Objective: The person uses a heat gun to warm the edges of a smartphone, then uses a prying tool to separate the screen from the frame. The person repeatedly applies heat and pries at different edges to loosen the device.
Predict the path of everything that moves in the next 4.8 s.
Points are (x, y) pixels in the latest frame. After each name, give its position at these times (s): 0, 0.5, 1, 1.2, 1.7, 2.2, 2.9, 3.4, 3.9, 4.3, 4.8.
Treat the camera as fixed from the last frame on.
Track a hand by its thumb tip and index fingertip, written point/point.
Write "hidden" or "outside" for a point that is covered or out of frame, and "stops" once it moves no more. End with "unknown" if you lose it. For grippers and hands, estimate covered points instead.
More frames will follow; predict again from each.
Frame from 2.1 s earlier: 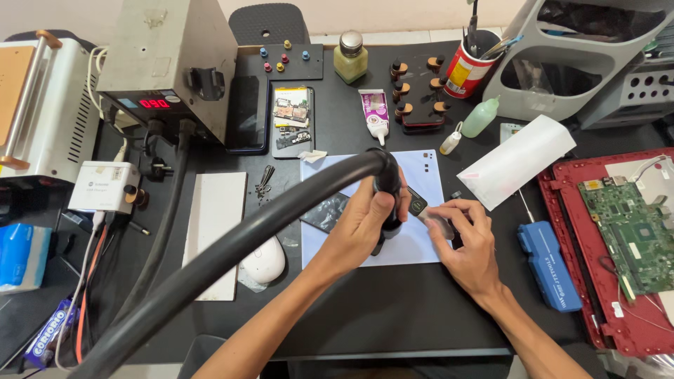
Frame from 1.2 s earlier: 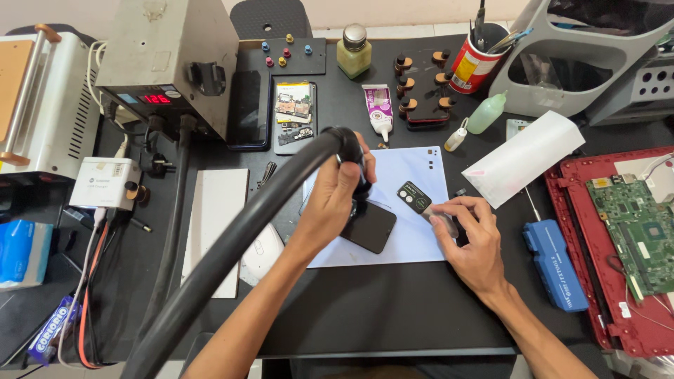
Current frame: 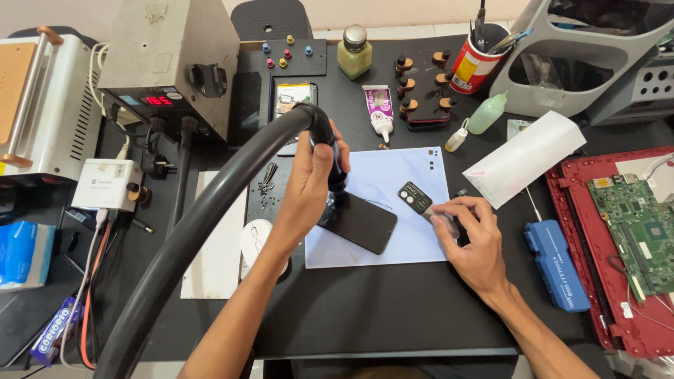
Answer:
black heat gun with hose: (326, 151) (358, 172) (385, 188) (387, 188) (391, 204) (378, 210) (372, 213) (341, 198) (310, 182) (287, 173) (311, 184)
left hand: (322, 143)/(340, 140) (354, 165)/(371, 157) (379, 186)/(401, 176) (381, 188)/(404, 180) (381, 196)/(408, 207) (414, 227)/(391, 221) (412, 216)/(388, 231) (383, 205)/(364, 216) (352, 187)/(327, 201) (326, 180)/(306, 192) (352, 198)/(329, 207)

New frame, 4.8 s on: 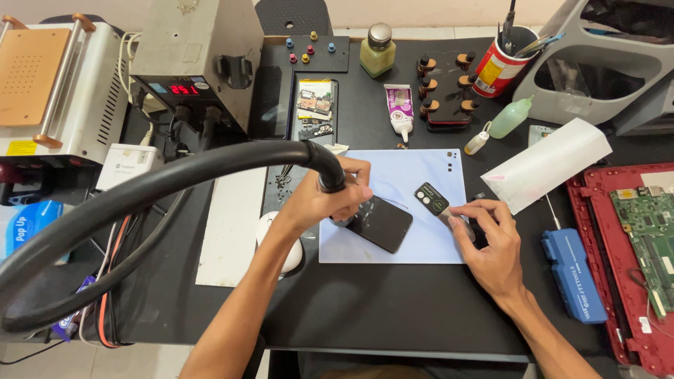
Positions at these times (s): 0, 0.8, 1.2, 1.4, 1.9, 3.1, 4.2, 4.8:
black heat gun with hose: (332, 179) (375, 206) (384, 215) (392, 218) (388, 218) (372, 205) (318, 177) (343, 194)
left hand: (372, 195)/(348, 203) (413, 220)/(390, 230) (425, 227)/(401, 235) (432, 230)/(408, 237) (432, 223)/(408, 229) (416, 219)/(388, 231) (357, 188)/(330, 198) (385, 213)/(354, 215)

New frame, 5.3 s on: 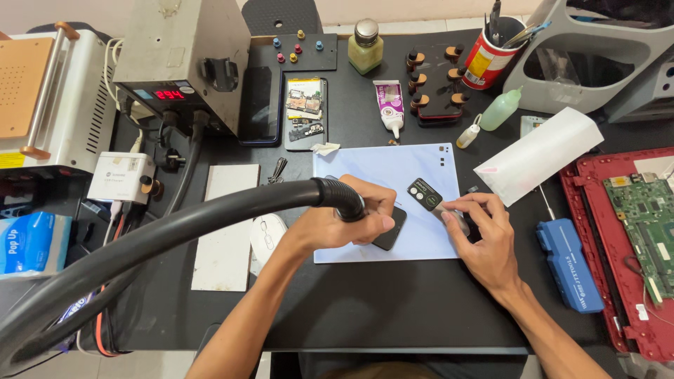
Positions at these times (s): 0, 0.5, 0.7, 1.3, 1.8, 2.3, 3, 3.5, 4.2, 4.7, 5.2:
black heat gun with hose: (351, 205) (365, 215) (370, 219) (378, 221) (378, 217) (374, 212) (338, 186) (303, 164) (303, 165) (311, 171) (331, 181)
left hand: (389, 226)/(363, 227) (403, 236)/(381, 235) (407, 238)/(384, 238) (419, 235)/(397, 237) (424, 220)/(398, 227) (419, 210)/(398, 216) (380, 175)/(363, 189) (343, 152)/(329, 167) (344, 163)/(326, 178) (354, 176)/(329, 187) (373, 188)/(344, 202)

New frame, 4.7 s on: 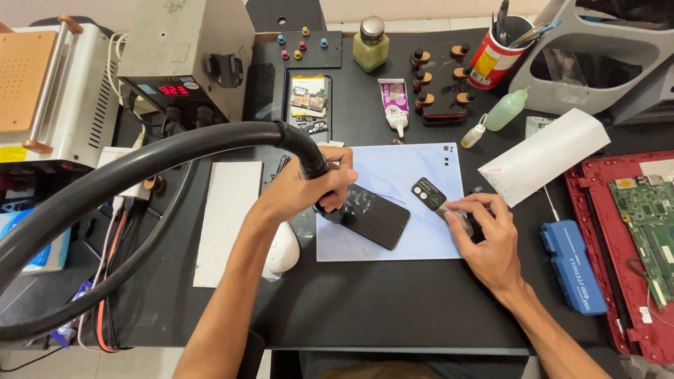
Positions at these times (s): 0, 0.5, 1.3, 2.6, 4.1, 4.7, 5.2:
black heat gun with hose: (315, 169) (335, 179) (365, 198) (382, 216) (320, 163) (297, 152) (333, 167)
left hand: (358, 174)/(333, 186) (377, 188)/(347, 202) (408, 208)/(384, 223) (426, 218)/(400, 223) (360, 152)/(346, 167) (330, 137)/(319, 155) (371, 156)/(356, 172)

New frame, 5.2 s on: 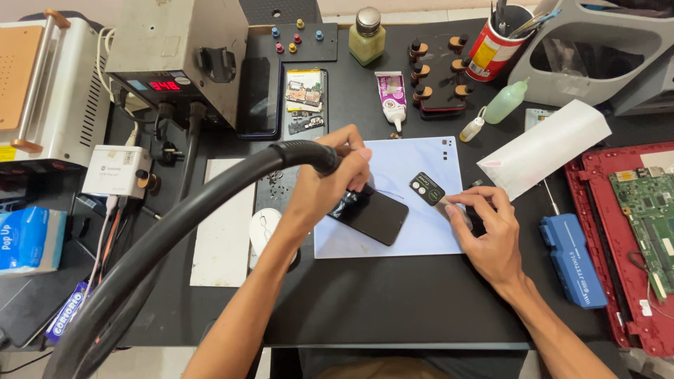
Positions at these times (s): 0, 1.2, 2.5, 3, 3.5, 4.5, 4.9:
black heat gun with hose: (331, 163) (372, 193) (310, 163) (263, 127) (201, 63) (222, 54) (211, 53)
left hand: (369, 151)/(354, 167) (419, 193)/(399, 207) (354, 171)/(328, 181) (230, 101)/(246, 116) (170, 92)/(186, 73) (212, 137)/(247, 110) (210, 104)/(262, 108)
right hand: (449, 212)/(452, 200) (449, 212)/(452, 200) (448, 211)/(450, 199) (446, 212)/(449, 200) (444, 214)/(445, 202) (444, 217)/(445, 205) (438, 221)/(438, 208)

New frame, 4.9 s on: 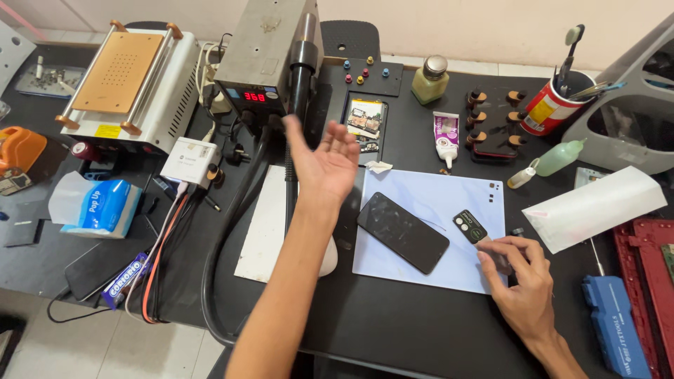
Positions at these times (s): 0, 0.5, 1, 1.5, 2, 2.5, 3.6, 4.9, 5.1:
black smartphone: (403, 233) (403, 233) (403, 233) (403, 233) (403, 233) (403, 233) (403, 233) (430, 204) (430, 217)
left hand: (290, 113)/(332, 124) (292, 178)/(292, 183) (276, 315)/(266, 302) (255, 339)/(254, 322) (235, 306)/(228, 296) (266, 241)/(260, 230) (357, 183)/(352, 142) (423, 236)/(420, 195) (430, 244)/(423, 189)
right hand: (480, 258)/(482, 245) (472, 261)/(475, 247) (389, 258)/(387, 241) (305, 295)/(284, 277) (305, 280)/(276, 270) (287, 290)/(275, 266) (476, 248)/(481, 222) (469, 256)/(480, 238) (473, 254)/(480, 249)

